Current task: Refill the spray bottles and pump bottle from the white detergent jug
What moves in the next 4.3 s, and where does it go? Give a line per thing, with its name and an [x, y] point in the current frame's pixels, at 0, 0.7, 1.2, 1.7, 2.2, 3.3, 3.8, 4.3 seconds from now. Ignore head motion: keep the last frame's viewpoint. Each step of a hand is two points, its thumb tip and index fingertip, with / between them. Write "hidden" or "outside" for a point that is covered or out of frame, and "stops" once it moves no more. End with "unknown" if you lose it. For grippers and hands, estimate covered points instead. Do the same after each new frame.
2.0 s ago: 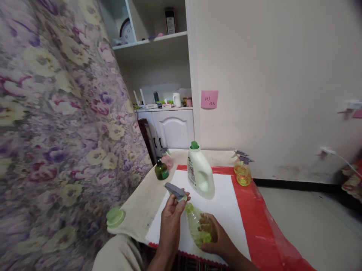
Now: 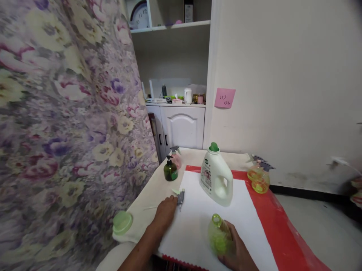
translucent yellow-green spray bottle: [219, 236] [209, 226] [206, 225] [195, 212] hidden hidden [194, 222] [193, 224]
grey and green trigger spray head: [180, 198] [178, 199] [172, 199] stops
white detergent jug with green spout: [216, 176] [216, 176] [216, 176] [214, 178] [211, 176] [229, 201] [244, 221] [241, 223]
left hand: [174, 206]/[180, 204] [174, 208]/[180, 198] [209, 221]/[212, 204] [199, 208]/[203, 201] [189, 177]/[192, 174] [193, 185]/[195, 179] [199, 211]/[203, 208] [200, 214]/[204, 208]
right hand: [220, 256]/[220, 222] [211, 247]/[218, 215] [229, 191]/[234, 184] [220, 176]/[222, 180] [218, 174]/[223, 187] unknown

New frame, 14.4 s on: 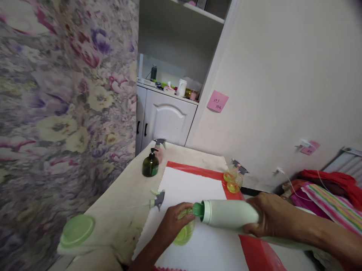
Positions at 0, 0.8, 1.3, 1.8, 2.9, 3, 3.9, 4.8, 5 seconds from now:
translucent yellow-green spray bottle: [184, 228] [185, 227] [184, 227] [185, 227] [185, 220] [185, 221] [188, 229] [198, 232] [198, 230]
grey and green trigger spray head: [158, 199] [158, 199] [158, 199] [158, 199] [158, 199] [158, 199] [157, 199] [185, 177] [201, 177]
white detergent jug with green spout: [232, 215] [232, 216] [232, 216] [233, 220] [198, 179] [198, 178] stops
left hand: [194, 215]/[197, 209] [194, 215]/[198, 210] [195, 215]/[198, 209] [193, 215]/[197, 210] [190, 230]/[194, 212] [188, 234]/[192, 210] [147, 208]/[155, 201] [194, 192]/[188, 181] [214, 192]/[204, 176]
right hand: [249, 229]/[252, 223] [250, 228]/[251, 222] [250, 229]/[252, 224] [245, 231]/[248, 229] [209, 178]/[209, 188] [210, 181]/[210, 185] [186, 247]/[191, 214] [195, 248]/[202, 216] [195, 247]/[203, 216]

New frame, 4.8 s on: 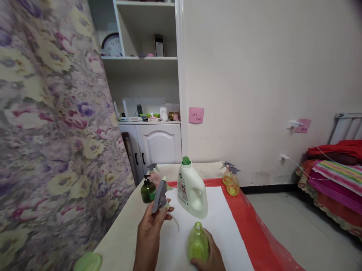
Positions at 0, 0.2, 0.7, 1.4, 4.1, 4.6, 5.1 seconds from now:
translucent yellow-green spray bottle: [198, 245] [197, 243] [198, 243] [201, 244] outside stops
grey and green trigger spray head: [161, 196] [171, 193] [187, 194] [197, 215] [185, 226] [186, 231] [184, 236]
left hand: [165, 206]/[165, 198] [177, 203]/[174, 191] [193, 204]/[190, 196] [202, 225]/[199, 217] [189, 231]/[190, 226] [186, 232]/[192, 225] [195, 237]/[195, 235]
right hand: [197, 263]/[200, 229] [196, 261]/[201, 228] [197, 262]/[201, 227] [195, 262]/[200, 227] [199, 258]/[194, 245] unknown

